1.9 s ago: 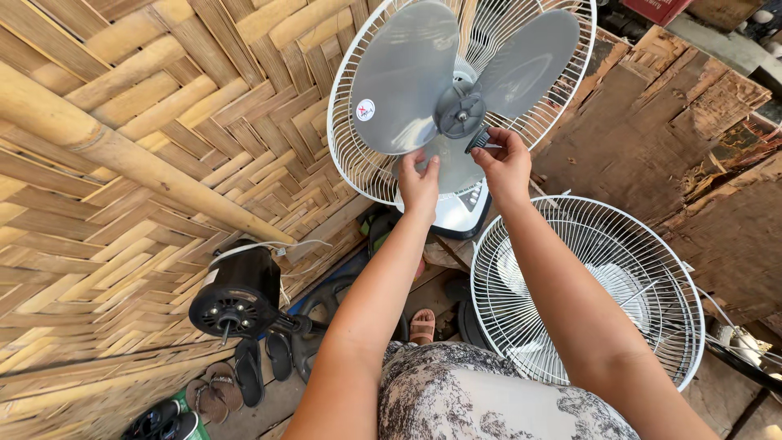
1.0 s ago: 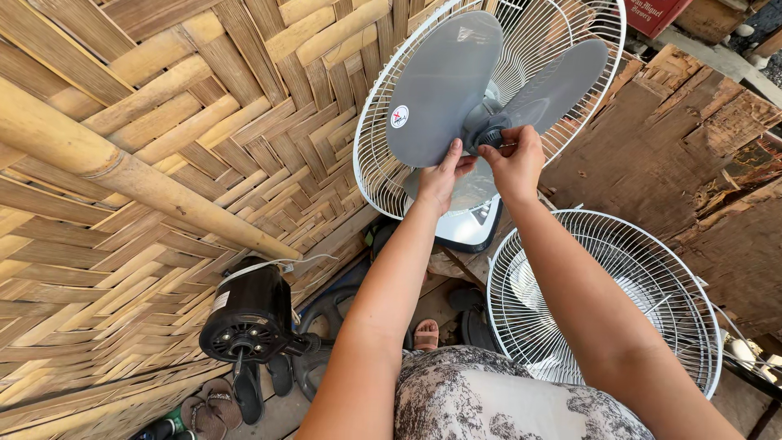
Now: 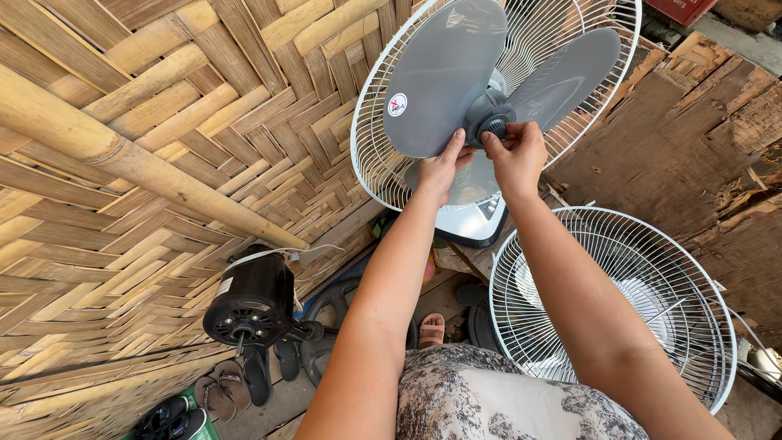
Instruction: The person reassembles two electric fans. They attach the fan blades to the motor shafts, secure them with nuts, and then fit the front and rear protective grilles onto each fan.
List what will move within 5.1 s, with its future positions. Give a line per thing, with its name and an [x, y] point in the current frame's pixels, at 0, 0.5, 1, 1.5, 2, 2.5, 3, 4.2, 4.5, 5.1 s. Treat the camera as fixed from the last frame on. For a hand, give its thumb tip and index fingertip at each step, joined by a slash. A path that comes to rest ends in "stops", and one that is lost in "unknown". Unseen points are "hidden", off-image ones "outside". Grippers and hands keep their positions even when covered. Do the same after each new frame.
right hand: [486, 135]/[507, 132] [485, 143]/[502, 127] [491, 123]/[500, 140] [493, 124]/[504, 132] [505, 116]/[498, 145] [488, 133]/[507, 134] [485, 134]/[507, 130] [502, 118]/[498, 148] [486, 138]/[509, 126] [501, 150]/[514, 135]

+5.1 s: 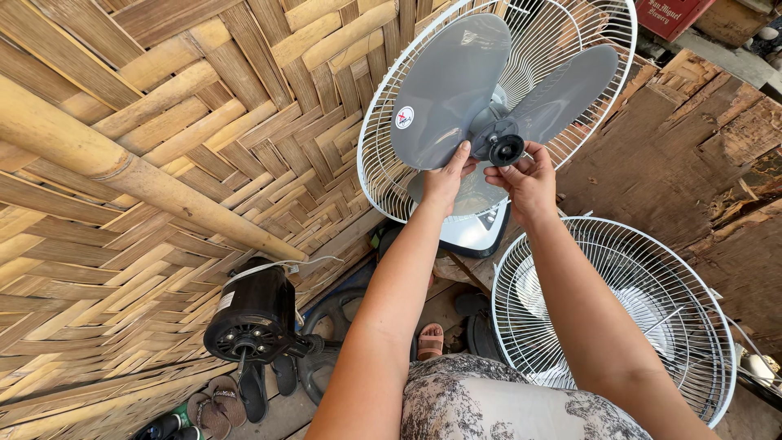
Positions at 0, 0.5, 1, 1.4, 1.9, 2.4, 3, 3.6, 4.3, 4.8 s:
right hand: [502, 161]/[515, 147] [491, 156]/[510, 143] [491, 141]/[509, 151] [489, 152]/[512, 141] [490, 148]/[510, 147] [493, 157]/[507, 145] [494, 158]/[502, 137] [497, 158]/[504, 141] [493, 160]/[495, 137] [495, 147]/[514, 133]

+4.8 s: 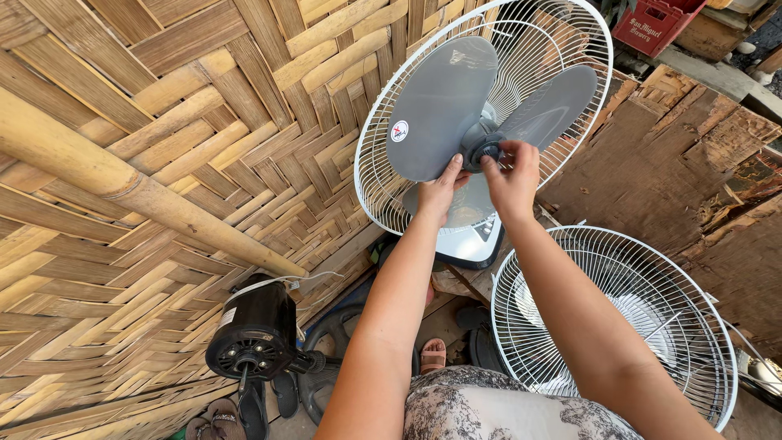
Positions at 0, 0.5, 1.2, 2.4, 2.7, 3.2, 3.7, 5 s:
right hand: [484, 158]/[502, 143] [486, 157]/[498, 154] [482, 157]/[498, 154] [473, 169]/[486, 149] [479, 168]/[490, 151] [479, 156]/[497, 158] [485, 146]/[499, 155] [542, 228]/[550, 219]

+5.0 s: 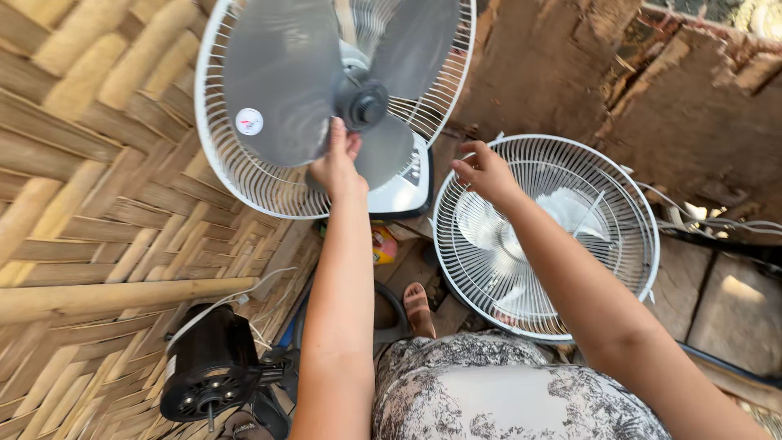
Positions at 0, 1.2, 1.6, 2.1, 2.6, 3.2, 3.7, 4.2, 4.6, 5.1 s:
white front fan grille: [545, 237] [538, 237] [549, 240] [551, 237] [587, 228] [531, 170] [518, 162] [455, 102] [452, 140] [512, 354]
yellow and black screwdriver: hidden [682, 295] [640, 306] [640, 310] [640, 310] hidden hidden hidden hidden hidden
grey three-blade fan propeller: [358, 98] [309, 70] stops
left hand: [338, 122]/[340, 128] [629, 256]/[627, 253] [636, 260]/[636, 254] [644, 295]/[640, 274] [665, 214]/[658, 208] [439, 82]/[439, 68] [357, 108]/[362, 91] [249, 209]/[244, 195] [263, 245]/[226, 255] [421, 157]/[373, 185]
right hand: [454, 164]/[461, 151] [666, 325]/[667, 316] [627, 329]/[624, 320] [657, 252]/[648, 247] [677, 162]/[639, 169] [509, 175]/[492, 170] [494, 163]/[482, 174] [575, 138]/[514, 142] outside [451, 95]/[431, 106]

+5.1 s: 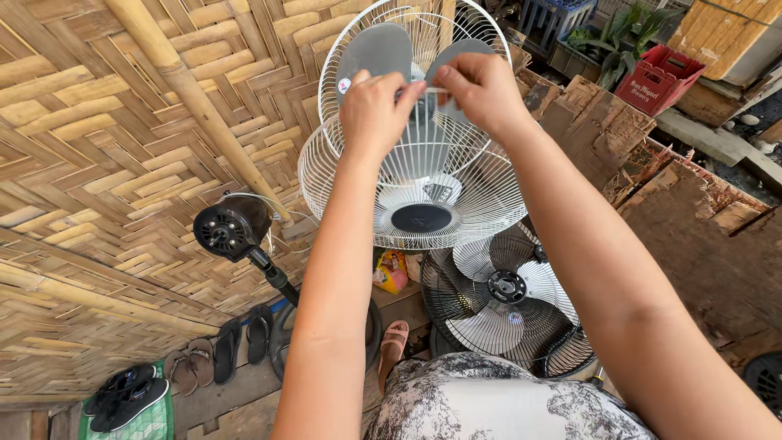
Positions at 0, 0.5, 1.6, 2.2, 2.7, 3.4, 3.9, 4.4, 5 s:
white front fan grille: [418, 183] [414, 134] [424, 96] [424, 95] [422, 97] [417, 96] [417, 97] [409, 90] [415, 89]
left hand: [423, 85]/[401, 99] [303, 80]/[310, 102] [331, 59]/[332, 61] [332, 59]/[333, 61] [330, 63]/[331, 65] [325, 99]/[329, 103] [329, 104]/[330, 106] [333, 102]/[318, 94] [331, 102]/[320, 95]
right hand: [446, 68]/[442, 78] [541, 157]/[536, 166] [514, 84]/[510, 93] [514, 87]/[508, 97] [508, 90]/[508, 105] [439, 91]/[467, 63] [423, 103]/[458, 72] [412, 113]/[458, 70] [409, 125]/[456, 72]

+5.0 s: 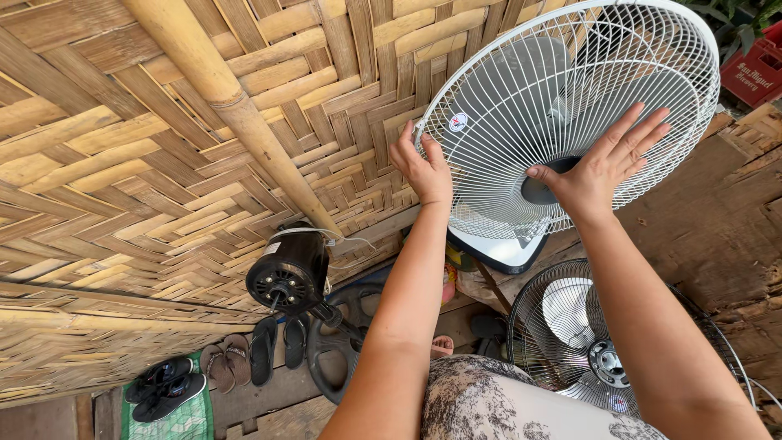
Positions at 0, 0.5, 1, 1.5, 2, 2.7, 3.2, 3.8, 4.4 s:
white front fan grille: [562, 132] [562, 130] [562, 128] [561, 127] [568, 127] [551, 135] [553, 135] [553, 132] [558, 111]
left hand: [426, 137]/[410, 123] [418, 129]/[419, 129] [402, 125]/[417, 124] [411, 120]/[432, 116] [421, 107]/[427, 95] [684, 56]/outside [677, 56]/outside [646, 63]/outside [621, 141]/[641, 120]
right hand: [531, 172]/[640, 115] [532, 177]/[636, 117] [528, 173]/[635, 114] [526, 173]/[634, 116] [527, 169]/[633, 114] [678, 120]/[710, 117] [665, 122]/[686, 101] [671, 121]/[693, 99] [617, 205]/[603, 200]

